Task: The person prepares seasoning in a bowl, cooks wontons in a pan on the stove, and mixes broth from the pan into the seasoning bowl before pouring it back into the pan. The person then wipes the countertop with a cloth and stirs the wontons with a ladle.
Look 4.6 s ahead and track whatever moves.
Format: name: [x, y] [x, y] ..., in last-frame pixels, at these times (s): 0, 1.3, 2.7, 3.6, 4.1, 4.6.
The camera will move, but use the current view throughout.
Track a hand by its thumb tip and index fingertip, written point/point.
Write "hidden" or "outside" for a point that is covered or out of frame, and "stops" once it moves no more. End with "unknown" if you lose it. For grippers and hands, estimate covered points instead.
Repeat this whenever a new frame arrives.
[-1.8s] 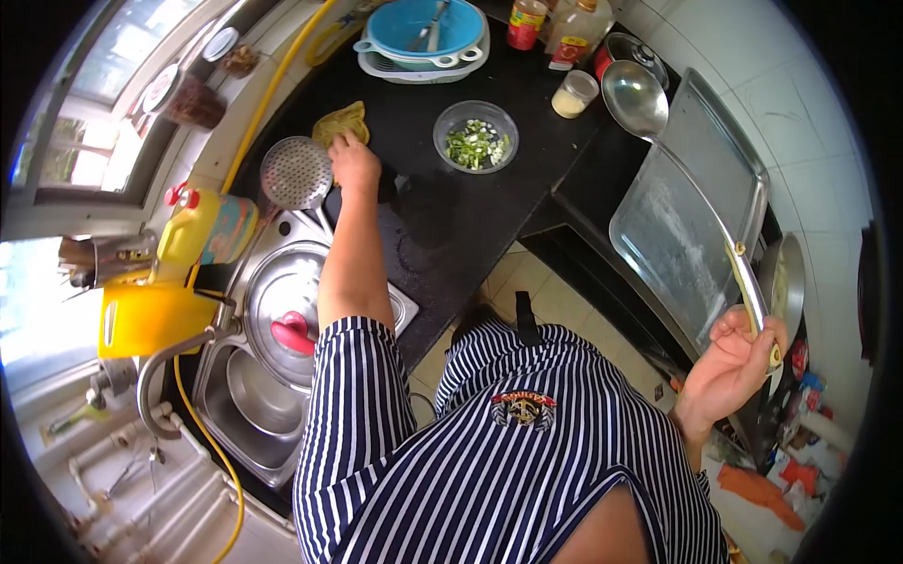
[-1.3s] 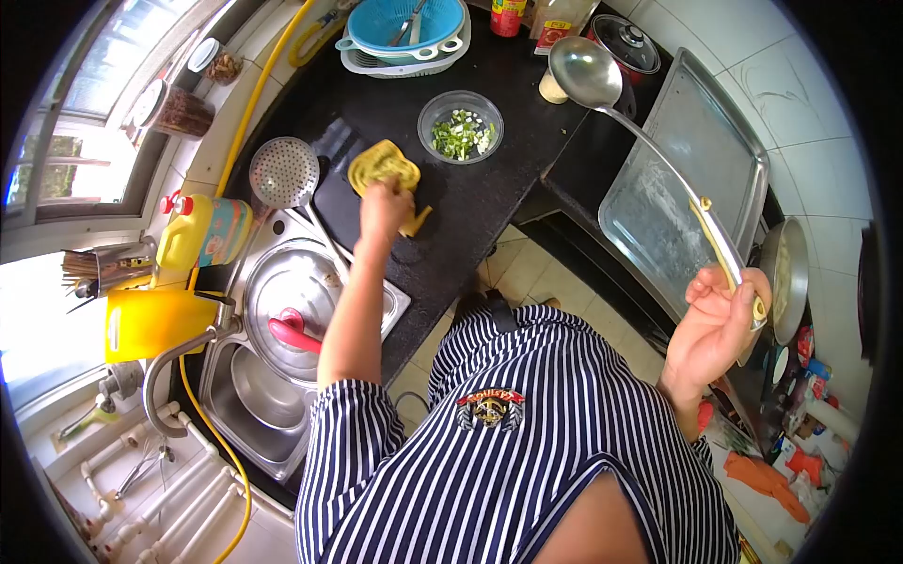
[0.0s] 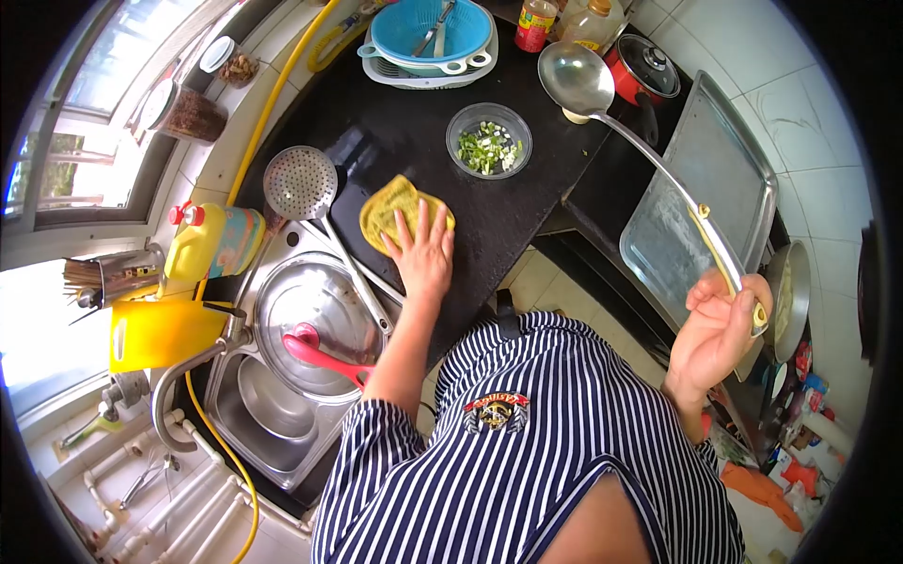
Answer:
steel ladle with yellow handle: [657, 166] [663, 195] [667, 236] [755, 382] [754, 435] [795, 446]
yellow cloth: [402, 214] [408, 241] [399, 201] [401, 175] stops
left hand: [450, 234]/[442, 207] [450, 252]/[440, 226] [438, 218]/[430, 191] [524, 374]/[520, 360] [498, 437]/[494, 433] [543, 395]/[542, 394]
right hand: [754, 296]/[747, 269] [743, 323]/[744, 295] [715, 343]/[718, 330] [748, 436]/[752, 428] [740, 466]/[745, 462] [771, 485]/[774, 479]

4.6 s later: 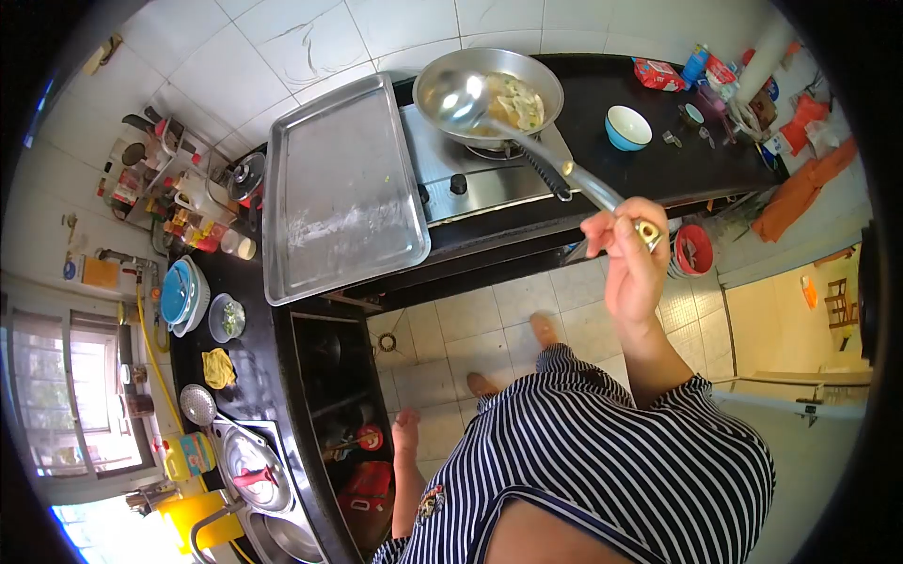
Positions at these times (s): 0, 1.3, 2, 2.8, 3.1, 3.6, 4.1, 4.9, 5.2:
steel ladle with yellow handle: [536, 148] [633, 56] [619, 39] [612, 50] [615, 52] [620, 51] [619, 49] [586, 38] [566, 47]
left hand: [411, 412]/[416, 411] [583, 385]/[576, 384] [623, 372]/[618, 374] [635, 355]/[628, 359] [628, 354]/[621, 357] [633, 353]/[627, 356] [628, 353]/[623, 355] [621, 361]/[614, 365] [622, 362]/[616, 363]
right hand: [625, 220]/[621, 208] [681, 73]/[672, 75] [662, 51]/[654, 53] [655, 54]/[646, 56] [656, 56]/[647, 56] [659, 55]/[651, 57] [658, 54]/[649, 55] [605, 58]/[605, 52] [582, 65]/[579, 59]

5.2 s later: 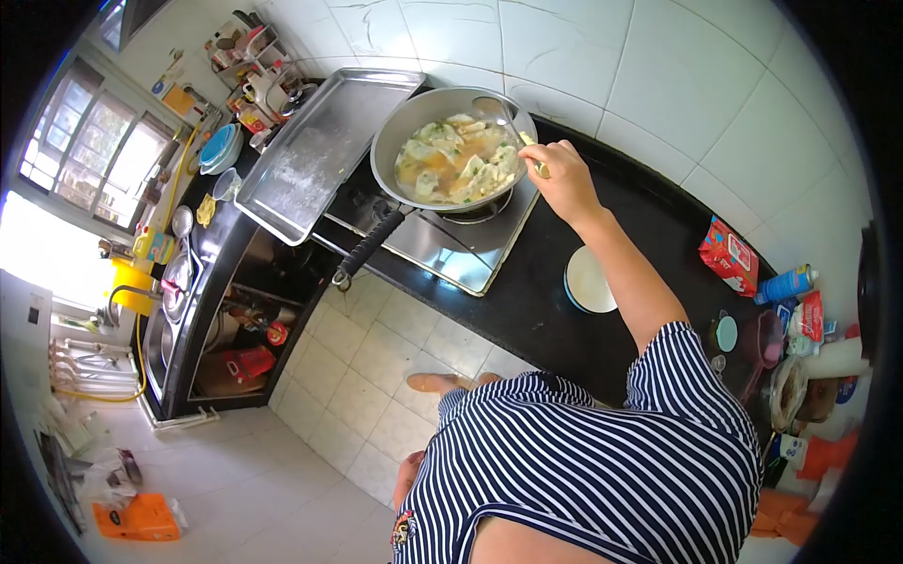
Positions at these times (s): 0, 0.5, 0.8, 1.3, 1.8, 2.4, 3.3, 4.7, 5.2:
steel ladle with yellow handle: [514, 131] [485, 159] [480, 178] [493, 214] [448, 191] [477, 138] [468, 188] [533, 175] [547, 140]
right hand: [527, 164]/[524, 154] [507, 181]/[504, 173] [517, 217]/[510, 206] [548, 266]/[540, 256] [486, 237]/[478, 227] [503, 180]/[492, 169] [508, 232]/[501, 230] [576, 231]/[573, 223] [599, 220]/[598, 211]

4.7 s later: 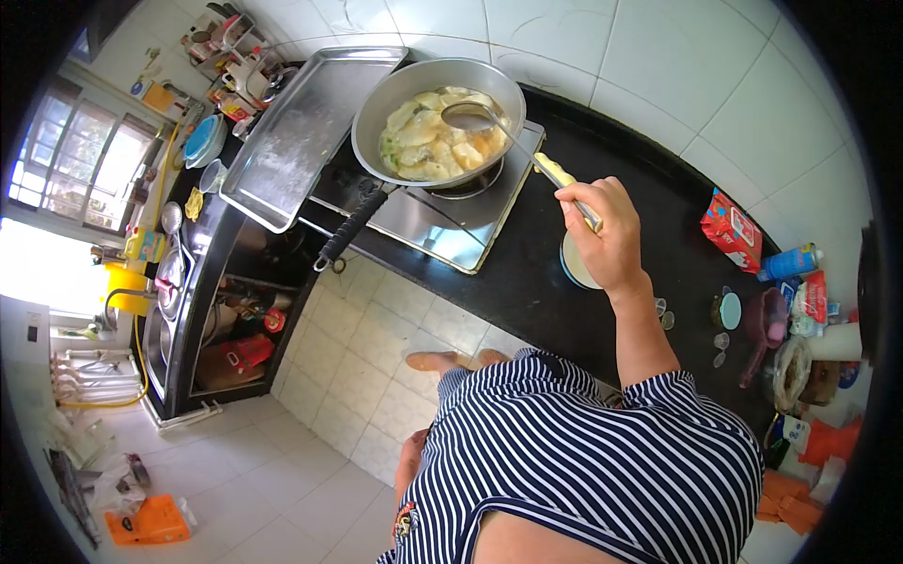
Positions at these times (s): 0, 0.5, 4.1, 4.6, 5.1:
steel ladle with yellow handle: [519, 145] [533, 106] [468, 99] [475, 93] [458, 96]
right hand: [569, 205]/[566, 196] [594, 193]/[593, 184] [517, 146]/[513, 135] [523, 145]/[520, 132] [512, 143]/[509, 131]

